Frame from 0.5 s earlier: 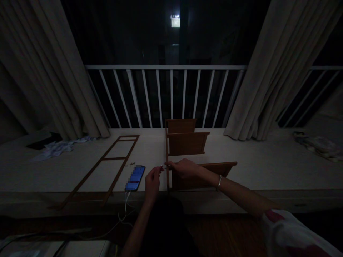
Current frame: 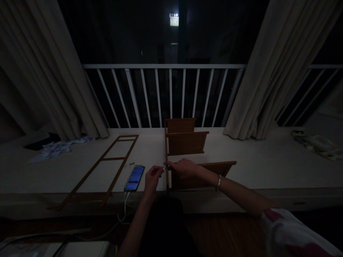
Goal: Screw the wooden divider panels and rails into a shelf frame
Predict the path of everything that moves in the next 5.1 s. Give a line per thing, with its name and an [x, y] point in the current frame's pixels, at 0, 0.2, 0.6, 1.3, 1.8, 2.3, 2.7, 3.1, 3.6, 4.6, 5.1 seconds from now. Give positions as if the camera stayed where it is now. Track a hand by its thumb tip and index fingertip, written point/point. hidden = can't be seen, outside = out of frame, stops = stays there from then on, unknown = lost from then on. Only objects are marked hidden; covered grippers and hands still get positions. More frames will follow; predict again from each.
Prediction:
left hand: [162, 169]/[163, 170] [163, 170]/[163, 167] [162, 171]/[163, 171] [162, 169]/[164, 176] [162, 165]/[162, 162] [162, 165]/[160, 159] [163, 165]/[162, 158] [163, 169]/[163, 167] [161, 172]/[162, 171] [163, 178]/[164, 178] unknown

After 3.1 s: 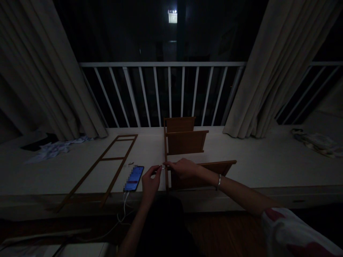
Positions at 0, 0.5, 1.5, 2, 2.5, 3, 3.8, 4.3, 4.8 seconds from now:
left hand: [162, 169]/[162, 167] [160, 173]/[161, 172] [162, 179]/[163, 178] unknown

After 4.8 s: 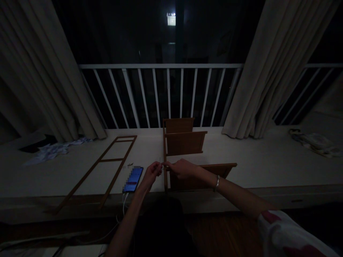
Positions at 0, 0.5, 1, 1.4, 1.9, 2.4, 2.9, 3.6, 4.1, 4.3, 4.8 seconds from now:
small metal hex key: [161, 165] [160, 168] [159, 170] [160, 170] [161, 172] [160, 172] [160, 173] [161, 173] [160, 170] stops
left hand: [162, 166]/[162, 167] [160, 170]/[161, 170] [159, 175]/[161, 171] [159, 167]/[159, 177] [161, 173]/[159, 179] [161, 174]/[162, 180] [161, 176]/[162, 179] [162, 174]/[164, 181] [160, 170]/[160, 181] stops

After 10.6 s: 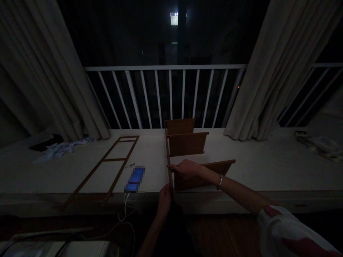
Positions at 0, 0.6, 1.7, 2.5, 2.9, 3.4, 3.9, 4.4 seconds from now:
right hand: [179, 176]/[169, 166] [191, 163]/[190, 162] [193, 166]/[190, 159] [188, 166]/[185, 159] [190, 167]/[187, 162] [196, 171]/[195, 167] [193, 171]/[191, 167] [193, 168]/[190, 160]

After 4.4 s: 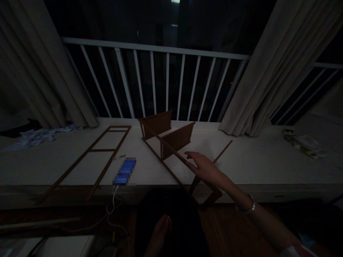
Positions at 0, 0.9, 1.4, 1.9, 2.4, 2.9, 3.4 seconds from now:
small metal hex key: hidden [172, 240] [172, 212] [172, 194] [164, 168] [157, 168] [154, 166]
left hand: [170, 219]/[171, 225] [172, 229]/[175, 236] [172, 231]/[175, 241] [147, 186]/[149, 190] [153, 174]/[154, 167] [154, 172]/[155, 165] [153, 172]/[150, 165]
right hand: [189, 163]/[185, 155] [174, 225]/[166, 225] [174, 228]/[167, 230] [176, 192]/[173, 197] [167, 166]/[167, 168] [162, 169]/[161, 169] [158, 169]/[156, 169]

